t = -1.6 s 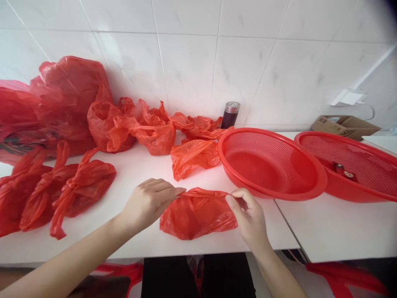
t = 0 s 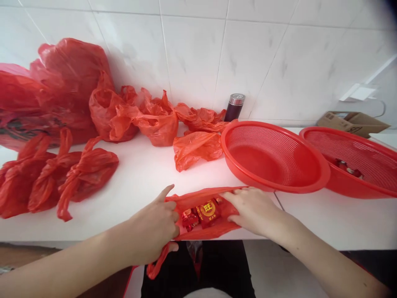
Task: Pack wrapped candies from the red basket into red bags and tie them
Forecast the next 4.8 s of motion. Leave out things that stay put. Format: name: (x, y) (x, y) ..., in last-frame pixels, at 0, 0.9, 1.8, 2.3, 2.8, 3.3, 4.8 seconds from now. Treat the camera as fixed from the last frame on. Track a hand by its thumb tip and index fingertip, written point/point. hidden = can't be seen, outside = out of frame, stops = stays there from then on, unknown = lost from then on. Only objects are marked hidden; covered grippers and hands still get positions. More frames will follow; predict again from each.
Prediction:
red plastic bag of candies: (202, 215) (204, 197) (212, 199) (213, 200) (214, 201) (210, 199) (209, 195)
red candy packet with gold emblem: (208, 211) hidden (206, 193) (204, 193) (205, 195) (207, 195) hidden
left hand: (179, 249)/(170, 247) (156, 225)/(182, 221) (199, 214)/(212, 201) (194, 209)/(211, 201) (192, 209)/(210, 203) (189, 213)/(193, 214) (172, 210)/(188, 197)
right hand: (234, 216)/(222, 201) (216, 202)/(199, 196) (230, 194)/(226, 190) (227, 197)/(223, 188) (229, 185)/(224, 194) (230, 191)/(223, 186) (189, 209)/(190, 201)

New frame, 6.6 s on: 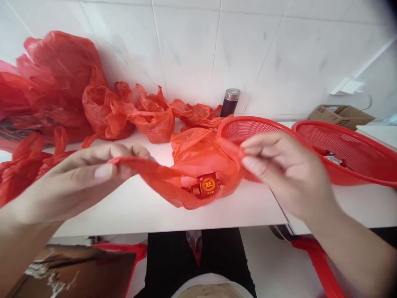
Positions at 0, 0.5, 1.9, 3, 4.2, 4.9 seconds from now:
red plastic bag of candies: (195, 180) (178, 177) (173, 180) (161, 184) (163, 179) (164, 181)
right hand: (241, 164)/(236, 155) (237, 62)/(235, 65) (174, 151)/(164, 150) (172, 183)/(169, 171) (182, 165)/(185, 173) (184, 172)/(182, 170)

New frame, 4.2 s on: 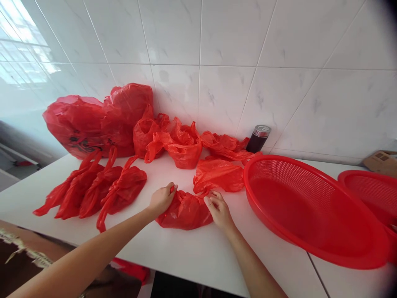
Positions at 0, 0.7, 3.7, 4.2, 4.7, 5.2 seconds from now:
red plastic bag of candies: (185, 211) (184, 212) outside hidden hidden hidden
knotted red plastic bag: (125, 189) (125, 189) (125, 189) (93, 188) outside (8, 287)
left hand: (175, 186)/(174, 193) (178, 192)/(173, 193) outside (82, 177)/(84, 184) outside outside

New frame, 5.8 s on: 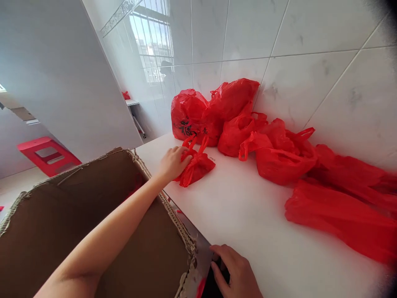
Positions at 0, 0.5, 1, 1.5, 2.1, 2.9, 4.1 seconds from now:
knotted red plastic bag: (197, 167) (191, 163) (117, 217) (139, 207) hidden hidden hidden
knotted red plastic bag: (182, 163) (182, 163) (182, 163) (182, 163) (186, 164) (117, 217) (155, 217)
knotted red plastic bag: (170, 160) (170, 160) (170, 160) (170, 160) (170, 160) (170, 160) (182, 154)
left hand: (188, 156)/(186, 152) (189, 149)/(186, 154) (131, 203)/(129, 203) (137, 196)/(135, 195) (188, 158)/(184, 155) (125, 203)/(126, 203) (183, 149)/(179, 149)
right hand: (217, 263)/(210, 252) (219, 265)/(210, 258) (217, 264)/(210, 259) (216, 262)/(209, 258) (217, 261)/(210, 259) stops

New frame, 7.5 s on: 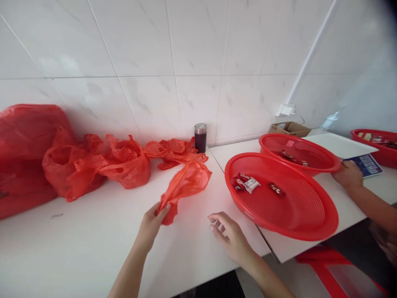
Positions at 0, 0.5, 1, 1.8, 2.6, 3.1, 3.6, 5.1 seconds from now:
open red plastic bag: (185, 184) (198, 247) (193, 252) (191, 237) (194, 236) (171, 232) (180, 234) (166, 231)
handful of wrapped candies: (246, 183) (242, 183) (239, 182) (207, 225) (200, 212) (183, 225) (191, 218) hidden
left hand: (167, 203)/(171, 208) (159, 239)/(167, 234) (156, 239)/(166, 235) (169, 222)/(178, 221) (175, 239)/(183, 247) (146, 229)/(153, 222) (141, 275)/(155, 257) (117, 256)/(118, 249)

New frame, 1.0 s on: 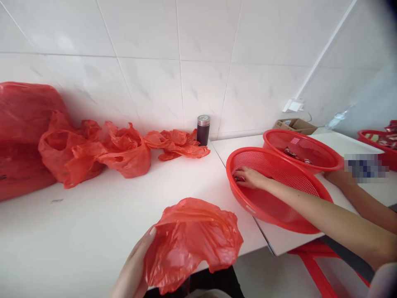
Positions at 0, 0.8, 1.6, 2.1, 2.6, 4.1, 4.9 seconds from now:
open red plastic bag: (192, 242) (188, 228) (189, 230) (166, 225) (177, 226) (156, 233) (159, 218)
handful of wrapped candies: (239, 176) (207, 217) (200, 204) (183, 216) (190, 208) hidden hidden
left hand: (156, 228)/(165, 224) (169, 212)/(178, 212) (175, 230)/(182, 237) (145, 218)/(153, 212) (140, 261)/(154, 244) (116, 243)/(117, 236) (120, 162)/(131, 147)
right hand: (237, 182)/(233, 178) (211, 203)/(207, 201) (194, 192)/(194, 195) (184, 210)/(182, 204) unknown

